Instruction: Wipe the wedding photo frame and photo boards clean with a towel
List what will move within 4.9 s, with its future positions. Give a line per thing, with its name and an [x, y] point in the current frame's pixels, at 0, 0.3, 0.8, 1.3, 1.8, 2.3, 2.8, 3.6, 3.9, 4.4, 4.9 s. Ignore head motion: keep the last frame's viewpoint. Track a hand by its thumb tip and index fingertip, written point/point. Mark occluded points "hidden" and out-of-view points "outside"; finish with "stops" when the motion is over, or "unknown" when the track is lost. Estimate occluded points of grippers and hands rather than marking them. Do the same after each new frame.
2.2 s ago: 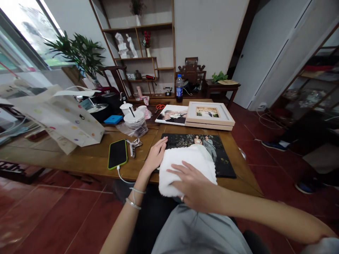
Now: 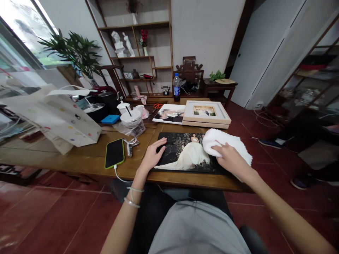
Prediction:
white towel: [225, 147] [192, 151] [214, 153] [195, 158] [212, 160] [210, 139] [215, 157] [215, 141] [215, 170] [210, 135] [201, 168]
right hand: [222, 157]/[210, 151] [186, 167]/[175, 161] [217, 168]/[201, 166] [194, 176]/[180, 170] [226, 179]/[209, 179] [212, 147]/[204, 147] [226, 173]/[209, 173] [215, 152]/[202, 148] [227, 191]/[205, 190] [207, 145]/[198, 139] [214, 189]/[196, 188]

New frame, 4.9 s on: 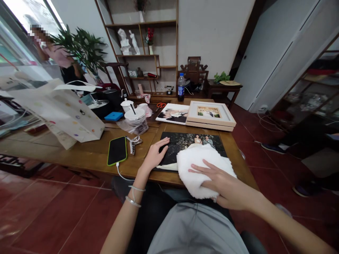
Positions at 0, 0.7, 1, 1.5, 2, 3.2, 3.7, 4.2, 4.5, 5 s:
white towel: [204, 170] [205, 146] [192, 172] [203, 135] [190, 168] [196, 144] [186, 152] [193, 144] [183, 132] [213, 139]
right hand: [218, 192]/[199, 190] [203, 160]/[193, 154] [205, 195]/[190, 195] [197, 142]/[191, 138] [198, 191]/[183, 187] [196, 156]/[185, 151] [178, 171]/[171, 162] [189, 157]/[180, 155] [178, 135]/[172, 132] [213, 145]/[205, 143]

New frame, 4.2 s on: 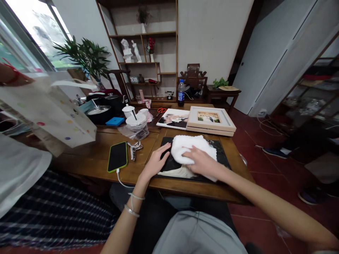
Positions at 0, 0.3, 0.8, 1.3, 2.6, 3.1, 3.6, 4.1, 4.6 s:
white towel: [193, 150] [184, 138] [214, 144] [197, 148] [201, 166] [223, 146] [218, 151] [216, 161] [208, 150]
right hand: [190, 163]/[181, 161] [178, 140]/[173, 138] [214, 151]/[206, 149] [198, 161]/[186, 158] [204, 186]/[188, 179] [230, 155]/[222, 155] [225, 166]/[210, 160] [227, 178]/[209, 174] [209, 163]/[198, 158]

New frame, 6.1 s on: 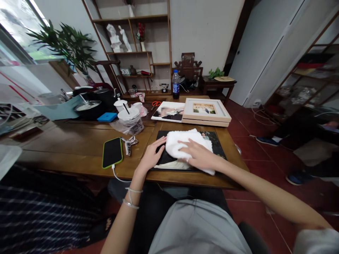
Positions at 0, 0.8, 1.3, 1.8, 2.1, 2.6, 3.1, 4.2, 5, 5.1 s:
white towel: [189, 145] [186, 164] [209, 138] [190, 133] [220, 139] [189, 141] [219, 142] [228, 156] [206, 169] [220, 171]
right hand: [187, 158]/[176, 154] [195, 183]/[180, 185] [200, 137]/[194, 134] [184, 136]/[178, 133] [217, 140]/[209, 137] [186, 154]/[176, 149] [214, 145]/[208, 145] [224, 164]/[214, 162] [211, 194]/[193, 186] [227, 194]/[207, 183]

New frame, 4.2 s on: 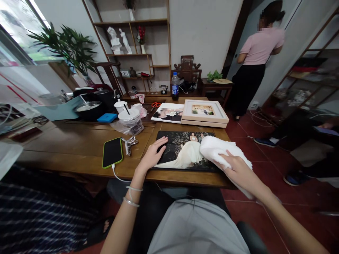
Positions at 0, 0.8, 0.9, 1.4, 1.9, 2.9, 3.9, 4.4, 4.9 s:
white towel: [225, 155] [204, 167] [218, 169] [214, 153] [206, 135] [204, 135] [198, 146] [192, 135] [196, 164]
right hand: [222, 163]/[212, 161] [209, 191]/[192, 184] [224, 191]/[205, 181] [210, 160]/[201, 155] [213, 147]/[198, 144] [198, 144]/[192, 140] [194, 155]/[188, 149] [185, 145]/[181, 142] [198, 182]/[188, 183]

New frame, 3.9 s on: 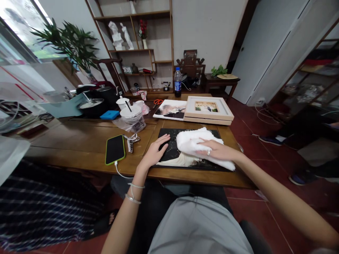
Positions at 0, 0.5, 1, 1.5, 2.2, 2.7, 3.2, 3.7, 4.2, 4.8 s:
white towel: [201, 144] [195, 132] [199, 163] [194, 130] [196, 155] [191, 141] [196, 154] [184, 131] [209, 134] [200, 136]
right hand: [197, 153]/[191, 147] [188, 143]/[183, 140] [201, 182]/[190, 182] [184, 135]/[180, 130] [195, 163]/[186, 160] [186, 155]/[175, 148] [205, 168]/[190, 166] [175, 130]/[171, 127] [206, 136]/[198, 132] [196, 142]/[187, 137]

